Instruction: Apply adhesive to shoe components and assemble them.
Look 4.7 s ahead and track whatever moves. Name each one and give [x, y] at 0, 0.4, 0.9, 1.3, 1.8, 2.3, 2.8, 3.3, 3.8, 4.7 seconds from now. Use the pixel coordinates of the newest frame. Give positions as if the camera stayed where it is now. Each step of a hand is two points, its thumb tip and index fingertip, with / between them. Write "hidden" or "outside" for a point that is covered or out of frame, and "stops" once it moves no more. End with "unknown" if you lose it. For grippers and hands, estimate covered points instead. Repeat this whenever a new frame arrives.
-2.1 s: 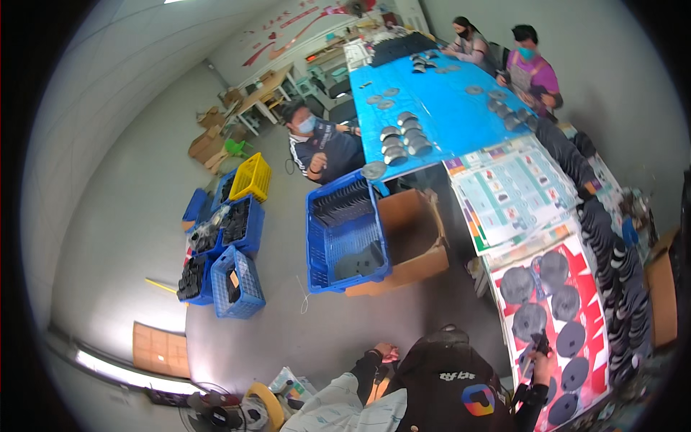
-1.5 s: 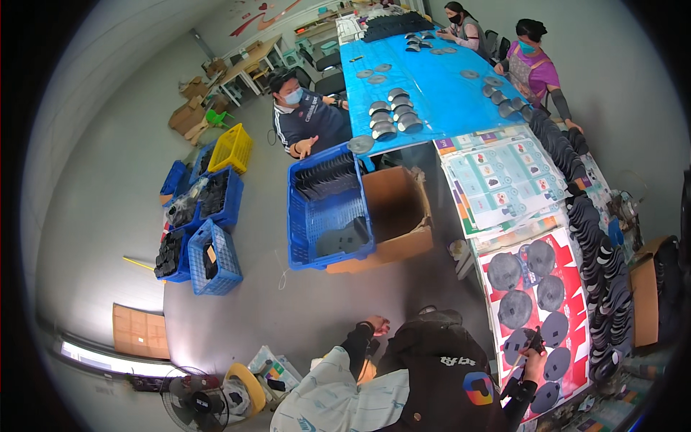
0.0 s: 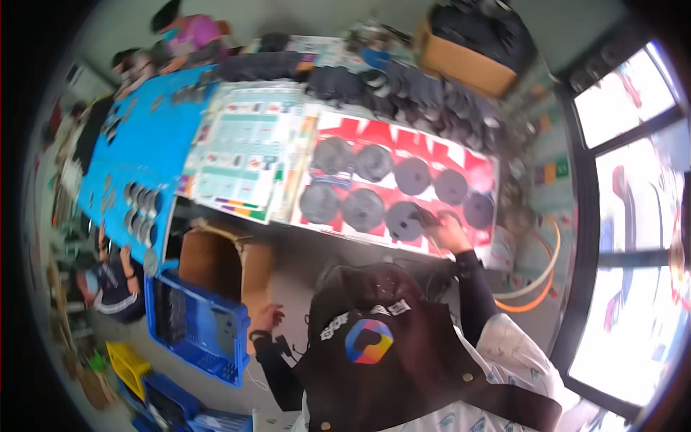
black adhesive spray gun with hoses: [425, 219] [409, 213] [434, 194] [433, 176] [431, 173] [439, 173] [443, 174] [447, 178] stops
left hand: [273, 303]/[281, 308] [232, 334]/[238, 337] [293, 308]/[299, 314] [305, 330]/[309, 330] [305, 334]/[308, 331] [301, 326]/[304, 325] [304, 325]/[306, 324] [304, 326]/[305, 326] [302, 324]/[303, 325] [307, 325]/[311, 323]
right hand: [430, 231]/[432, 224] [414, 222]/[410, 210] [438, 208]/[436, 197] [439, 185]/[437, 181] [440, 177]/[436, 176] [444, 178]/[442, 177] [445, 179]/[445, 176] [446, 181]/[450, 180] [448, 179]/[451, 177] [451, 179]/[451, 174]

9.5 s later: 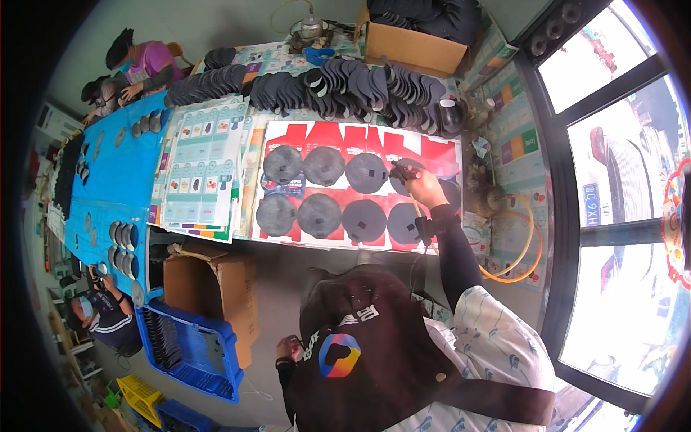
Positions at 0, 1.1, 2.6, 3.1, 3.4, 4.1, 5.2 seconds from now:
left hand: [289, 335]/[292, 333] [310, 334]/[313, 333] [313, 334]/[319, 332] [317, 337]/[319, 335] [308, 329]/[312, 327] stops

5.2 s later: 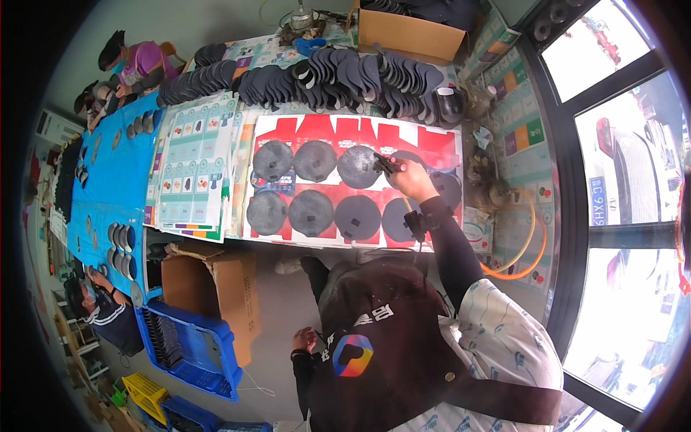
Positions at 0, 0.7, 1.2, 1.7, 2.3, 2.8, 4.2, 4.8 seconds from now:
black adhesive spray gun with hoses: [385, 164] [396, 177] [392, 183] [386, 211] [392, 222] [388, 233] [409, 229] [426, 222]
left hand: [308, 329]/[311, 328] [310, 330]/[315, 329] [310, 336]/[311, 331] [291, 339]/[293, 336] [279, 331]/[281, 327] [272, 321]/[277, 320] [279, 325]/[283, 323] [276, 317]/[279, 315]
right hand: [393, 172]/[394, 169] [401, 176]/[400, 175] [399, 192]/[395, 190] [389, 219]/[390, 210] [396, 222]/[398, 222] [393, 240]/[392, 233] [410, 243]/[407, 231] [428, 234]/[429, 224]

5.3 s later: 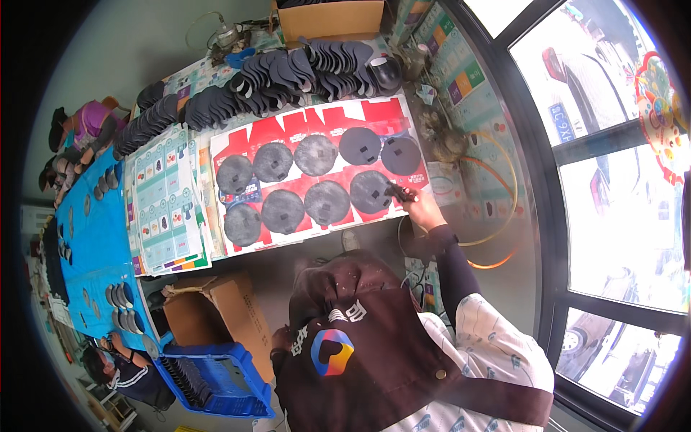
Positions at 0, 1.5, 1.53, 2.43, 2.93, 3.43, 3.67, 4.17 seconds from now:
black adhesive spray gun with hoses: [399, 192] [399, 205] [401, 203] [378, 145] [392, 139] [391, 152] [383, 152] [396, 156]
left hand: [293, 331]/[291, 331] [289, 326]/[290, 325] [287, 325]/[289, 324] [309, 328]/[308, 327] [305, 323]/[302, 319] [311, 326]/[309, 326] stops
right hand: [404, 201]/[400, 193] [402, 212]/[401, 204] [404, 209]/[404, 200] [386, 151]/[383, 144] [398, 145]/[397, 139] [392, 158]/[393, 152] [390, 156]/[388, 152] [403, 160]/[401, 156]

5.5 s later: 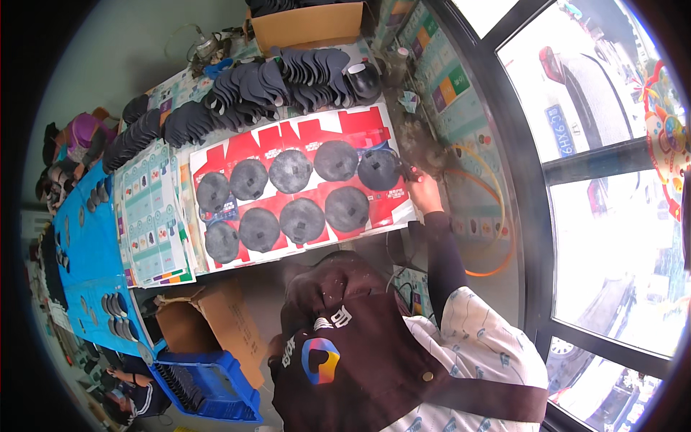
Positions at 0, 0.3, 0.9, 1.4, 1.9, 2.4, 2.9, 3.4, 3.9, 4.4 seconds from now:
black adhesive spray gun with hoses: [408, 172] [406, 173] [403, 174] [408, 177] [403, 185] [417, 192] [415, 205] stops
left hand: [288, 337]/[286, 332] [290, 335]/[284, 332] [290, 338]/[284, 333] [286, 336]/[280, 329] [283, 334]/[280, 331] [266, 325]/[269, 328] [203, 250]/[202, 247] [215, 233]/[215, 231] [216, 231]/[216, 232] [220, 236]/[217, 239]
right hand: [412, 181]/[412, 175] [407, 185]/[406, 178] [406, 181]/[406, 175] [411, 184]/[410, 179] [407, 192]/[406, 188] [420, 210]/[424, 196] [361, 212]/[362, 199] [287, 228]/[288, 223] [273, 209]/[274, 207] [274, 209]/[278, 208]

